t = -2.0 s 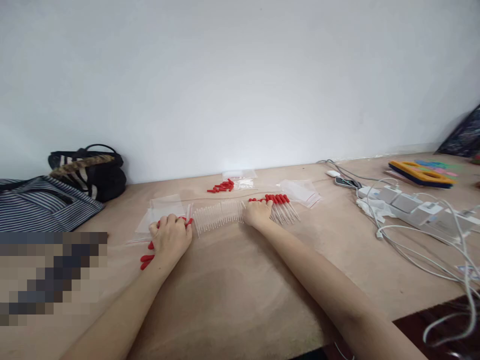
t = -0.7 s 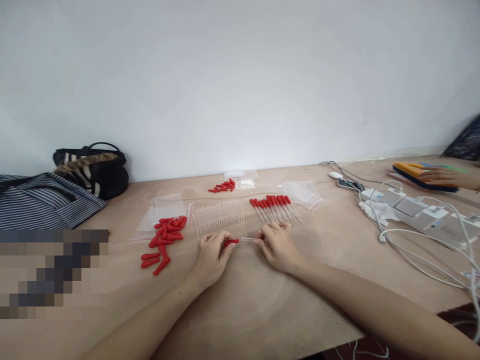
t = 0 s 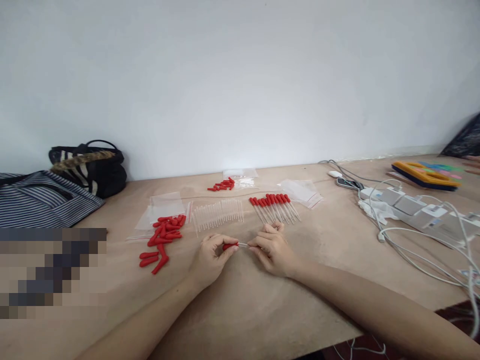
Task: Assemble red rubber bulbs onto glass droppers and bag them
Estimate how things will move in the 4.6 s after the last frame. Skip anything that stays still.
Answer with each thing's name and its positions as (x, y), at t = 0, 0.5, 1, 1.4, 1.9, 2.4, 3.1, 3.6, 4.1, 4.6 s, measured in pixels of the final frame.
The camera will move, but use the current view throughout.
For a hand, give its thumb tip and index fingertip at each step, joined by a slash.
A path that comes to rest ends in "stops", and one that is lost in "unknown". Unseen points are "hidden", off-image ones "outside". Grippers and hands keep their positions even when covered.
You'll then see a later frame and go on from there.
left hand: (235, 246)/(237, 245) (238, 251)/(240, 251) (240, 254)/(242, 255) (239, 252)/(239, 249) (238, 247)/(239, 246) (226, 239)/(225, 228) (190, 226)/(188, 225) (170, 225)/(175, 226) (176, 224)/(175, 231) (211, 234)/(214, 238)
right hand: (253, 248)/(250, 251) (256, 247)/(253, 253) (249, 251)/(247, 255) (250, 247)/(249, 250) (248, 245)/(245, 246) (276, 209)/(278, 218) (276, 209)/(276, 212) (244, 208)/(248, 209) (241, 208)/(244, 209) (263, 231)/(263, 233)

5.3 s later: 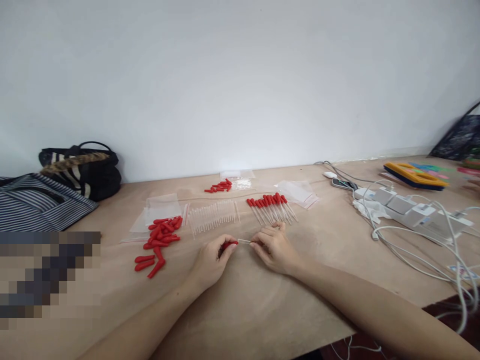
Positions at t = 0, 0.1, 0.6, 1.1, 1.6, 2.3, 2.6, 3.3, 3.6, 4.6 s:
red rubber bulb: (229, 243) (229, 242) (230, 247) (231, 251) (230, 252) (238, 229) (287, 207) hidden hidden hidden
glass dropper tube: (247, 242) (247, 242) (246, 247) (247, 248) (245, 250) (255, 232) hidden hidden hidden hidden
red rubber bulb: hidden hidden hidden hidden hidden hidden hidden (160, 264) (164, 262) (224, 247)
left hand: (234, 245)/(237, 247) (234, 244)/(236, 246) (234, 249)/(236, 248) (237, 253)/(237, 251) (237, 253)/(237, 251) (227, 245)/(226, 229) (179, 241)/(174, 245) (157, 262)/(153, 264) (164, 261)/(157, 270) (225, 249)/(223, 250)
right hand: (254, 243)/(254, 247) (253, 244)/(253, 249) (255, 249)/(251, 252) (256, 248)/(252, 253) (250, 248)/(247, 252) (258, 232)/(258, 235) (282, 205)/(281, 210) (276, 207)/(275, 209) (248, 218)/(251, 222) (266, 239)/(268, 239)

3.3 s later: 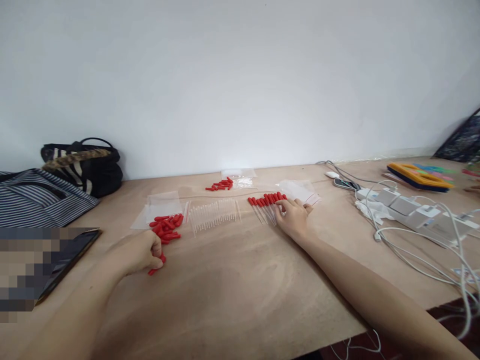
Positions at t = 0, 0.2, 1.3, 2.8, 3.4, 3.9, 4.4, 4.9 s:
red rubber bulb: (161, 261) (164, 259) (225, 245) (227, 241) (229, 251) (227, 249) (226, 245) (262, 203)
glass dropper tube: hidden hidden (253, 237) (243, 243) (245, 248) (246, 245) (245, 244) hidden
left hand: (157, 259)/(153, 261) (164, 258)/(157, 266) (226, 247)/(223, 248) (234, 244)/(233, 242) (237, 253)/(239, 251) (234, 251)/(234, 248) (233, 248)/(234, 244) (224, 244)/(223, 232)
right hand: (277, 206)/(276, 208) (249, 217)/(251, 221) (266, 237)/(269, 238) (247, 245)/(246, 248) (251, 247)/(247, 253) (252, 244)/(251, 245) (250, 245)/(250, 247) (264, 207)/(265, 216)

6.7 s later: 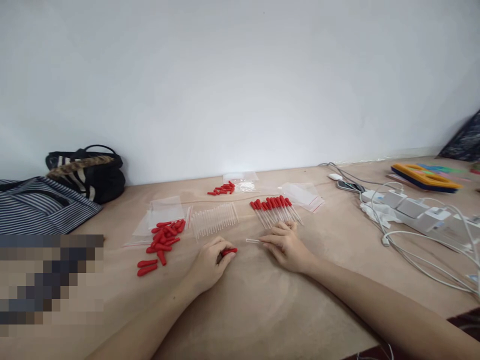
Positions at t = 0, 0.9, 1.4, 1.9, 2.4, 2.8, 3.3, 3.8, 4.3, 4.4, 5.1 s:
glass dropper tube: (256, 241) (247, 250) (248, 246) (247, 245) (248, 249) (249, 250) (247, 253) (247, 250) (248, 255) (249, 255) hidden
left hand: (233, 252)/(237, 253) (234, 253)/(239, 255) (240, 255)/(244, 256) (234, 248)/(236, 247) (235, 252)/(238, 249) (237, 255)/(242, 252) (238, 257)/(239, 254) (239, 255)/(239, 253) (240, 259)/(241, 257) (240, 260)/(244, 259) (176, 245)/(172, 249)
right hand: (266, 244)/(259, 244) (256, 250)/(253, 253) (257, 245)/(253, 248) (256, 249)/(251, 250) (257, 251)/(251, 254) (260, 249)/(253, 253) (255, 252)/(248, 256) (253, 251)/(246, 254) (252, 255)/(251, 260) (253, 255)/(253, 260) (271, 208)/(273, 214)

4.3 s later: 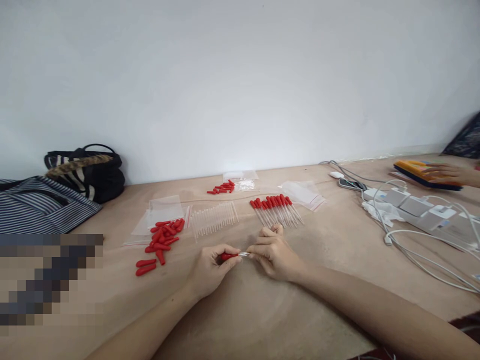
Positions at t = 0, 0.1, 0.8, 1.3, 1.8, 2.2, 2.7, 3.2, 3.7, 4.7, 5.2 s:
red rubber bulb: hidden hidden hidden (155, 252) (172, 246) (225, 249) (228, 247) (231, 245) (230, 251) (230, 255) (228, 250)
glass dropper tube: hidden hidden hidden hidden hidden (249, 234) (251, 244) (247, 244) (246, 250) (245, 254) (247, 246)
left hand: (239, 258)/(240, 256) (239, 259)/(243, 258) (175, 245)/(171, 249) (160, 257)/(166, 258) (183, 248)/(183, 252) (228, 251)/(231, 252) (230, 249)/(233, 251) (235, 247)/(236, 248) (237, 252)/(237, 252) (241, 257)/(240, 256) (237, 252)/(237, 251)
right hand: (251, 254)/(250, 259) (252, 254)/(252, 260) (271, 206)/(272, 213) (246, 217)/(249, 218) unknown

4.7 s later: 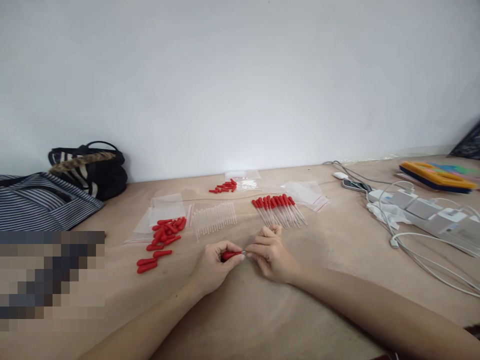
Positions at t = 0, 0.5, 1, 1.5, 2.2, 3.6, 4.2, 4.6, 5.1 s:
red rubber bulb: (232, 255) (230, 250) (241, 219) (250, 204) hidden (247, 206) stops
glass dropper tube: (247, 254) (250, 247) (256, 227) hidden hidden (257, 217) stops
red rubber bulb: hidden hidden hidden hidden (198, 259) (230, 243) (229, 246) (231, 250) (230, 256)
glass dropper tube: hidden hidden hidden hidden hidden (248, 242) (245, 246) (247, 249) (245, 253)
left hand: (242, 257)/(242, 256) (238, 252)/(238, 251) (215, 247)/(214, 236) (149, 265)/(159, 262) (200, 262)/(201, 267) (233, 245)/(235, 246) (234, 247)/(235, 246) (237, 253)/(238, 250) (239, 256)/(241, 254)
right hand: (249, 253)/(245, 257) (256, 246)/(254, 251) (259, 230)/(260, 236) (255, 212)/(255, 215) (235, 210)/(239, 211) (258, 242)/(259, 245) (255, 252)/(245, 250) (260, 251)/(249, 252) (255, 253)/(245, 256)

